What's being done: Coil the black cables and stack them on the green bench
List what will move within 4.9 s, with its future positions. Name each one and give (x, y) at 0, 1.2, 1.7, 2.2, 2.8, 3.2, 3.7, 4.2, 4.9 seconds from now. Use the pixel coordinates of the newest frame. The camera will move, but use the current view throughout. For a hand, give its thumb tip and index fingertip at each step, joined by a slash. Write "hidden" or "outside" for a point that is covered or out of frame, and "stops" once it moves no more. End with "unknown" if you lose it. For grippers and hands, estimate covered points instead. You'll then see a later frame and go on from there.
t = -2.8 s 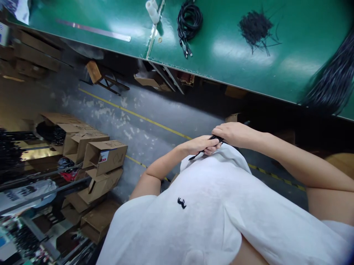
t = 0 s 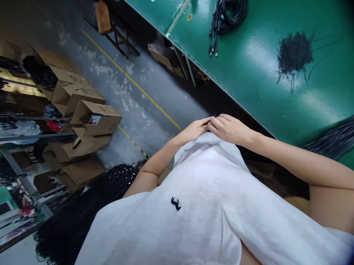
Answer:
black cable with plugs: (213, 119) (210, 98) (214, 103) (228, 99) (226, 87) (240, 97) (257, 29) (221, 26) (219, 14)
left hand: (213, 124)/(215, 125) (213, 107)/(215, 102) (211, 109)/(217, 92) (211, 101)/(214, 90) (224, 97)/(226, 94) (226, 95)/(226, 99) (235, 59)/(237, 61) (201, 31)/(207, 37) (200, 54)/(205, 54)
right hand: (213, 127)/(210, 124) (217, 100)/(217, 103) (214, 105)/(215, 104) (217, 97)/(220, 99) (225, 96)/(224, 100) (257, 99)/(250, 105) (254, 119)/(250, 123) (236, 127)/(231, 131) (290, 145)/(315, 161)

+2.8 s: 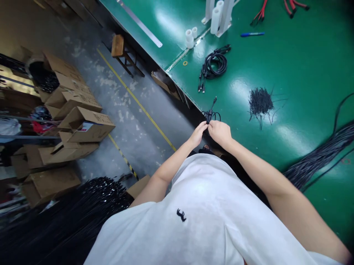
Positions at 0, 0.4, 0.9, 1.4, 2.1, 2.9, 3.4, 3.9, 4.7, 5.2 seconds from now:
black cable with plugs: (211, 119) (220, 129) (234, 82) (210, 72) (209, 64) hidden hidden hidden hidden hidden
bundle of long black cables: (324, 156) (324, 156) (324, 156) (324, 156) (324, 156) outside outside outside outside outside
left hand: (209, 125)/(211, 123) (209, 125)/(210, 128) (218, 98)/(221, 99) (196, 72)/(200, 76) (193, 88)/(197, 88) (247, 129)/(245, 128) (276, 167)/(266, 173) (256, 182)/(264, 178) (234, 171)/(237, 171) (237, 179)/(235, 179)
right hand: (210, 125)/(210, 128) (233, 132)/(229, 136) (235, 147)/(232, 149) (220, 152)/(216, 154) (267, 174)/(288, 192) (264, 168)/(272, 170) (283, 176)/(270, 169) (228, 172)/(239, 182) (251, 194)/(249, 188) (237, 187)/(239, 184)

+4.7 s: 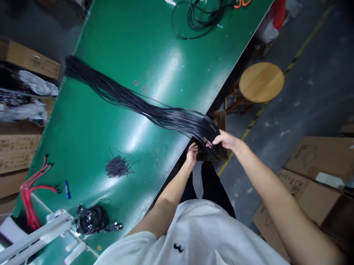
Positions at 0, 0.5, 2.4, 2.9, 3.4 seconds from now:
black cable with plugs: hidden hidden (325, 139) (208, 234) (229, 230)
bundle of long black cables: (141, 105) (130, 100) stops
left hand: (200, 146)/(199, 142) (206, 143)/(208, 142) unknown
right hand: (213, 140)/(207, 140) (216, 136)/(213, 132) unknown

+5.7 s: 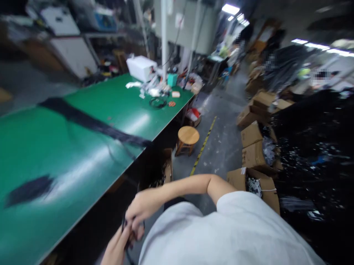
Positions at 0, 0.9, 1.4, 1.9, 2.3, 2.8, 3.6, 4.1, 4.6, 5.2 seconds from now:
black cable with plugs: (127, 232) (110, 255) (154, 174) (123, 237) (113, 258) outside outside outside outside outside
left hand: (136, 218)/(138, 216) outside unknown
right hand: (132, 229)/(137, 224) (132, 177)/(134, 180) (161, 206)/(163, 206) (129, 202)/(132, 205) (126, 184)/(130, 186) (151, 237)/(155, 234) unknown

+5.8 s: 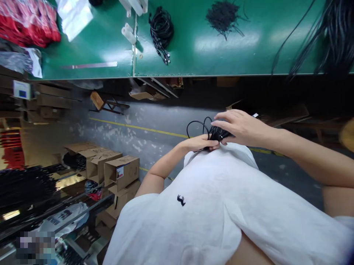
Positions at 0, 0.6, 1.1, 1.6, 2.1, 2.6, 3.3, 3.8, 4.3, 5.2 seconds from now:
black cable with plugs: (209, 132) (194, 128) (192, 100) (195, 91) (189, 93) (201, 101) (188, 92) (197, 79) (196, 77) (194, 95)
black twist tie: hidden hidden hidden hidden hidden hidden (238, 54) (235, 76) hidden hidden
left hand: (223, 143)/(222, 147) (202, 124)/(197, 128) (180, 95)/(180, 103) (187, 81)/(186, 90) (185, 84)/(186, 93) (195, 90)/(199, 96) (191, 84)/(191, 98) (199, 73)/(206, 82) (198, 79)/(196, 78) (201, 86)/(197, 95)
right hand: (220, 136)/(212, 127) (198, 126)/(193, 121) (193, 97)/(189, 87) (191, 84)/(190, 86) (190, 90)/(194, 90) (196, 92)/(191, 96) (242, 57)/(241, 58) (231, 74)/(232, 76) (193, 78)/(196, 85) (199, 93)/(202, 94)

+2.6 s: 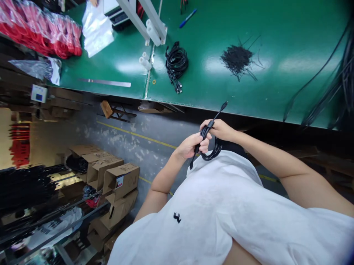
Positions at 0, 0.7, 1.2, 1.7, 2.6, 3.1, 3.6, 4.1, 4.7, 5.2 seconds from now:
black cable with plugs: (210, 141) (198, 127) (207, 117) (207, 117) (204, 131) (202, 119) (216, 117) (206, 110) (223, 108) (212, 94)
black twist tie: hidden (249, 87) (245, 114) hidden hidden hidden hidden hidden hidden hidden
left hand: (206, 135)/(209, 138) (201, 122)/(199, 132) (210, 112)/(216, 120) (210, 121)/(207, 116) (212, 128)/(206, 132) (199, 115)/(200, 111) (208, 115)/(207, 112) (221, 111)/(217, 104) (217, 105)/(218, 104) (221, 100)/(223, 101)
right hand: (205, 130)/(200, 132) (252, 90)/(251, 90) (242, 113)/(242, 113) (204, 119)/(206, 122) (208, 131)/(211, 129) (204, 113)/(205, 115) (202, 109)/(204, 111) (206, 106)/(209, 108) (214, 103)/(214, 105) (218, 106)/(226, 108)

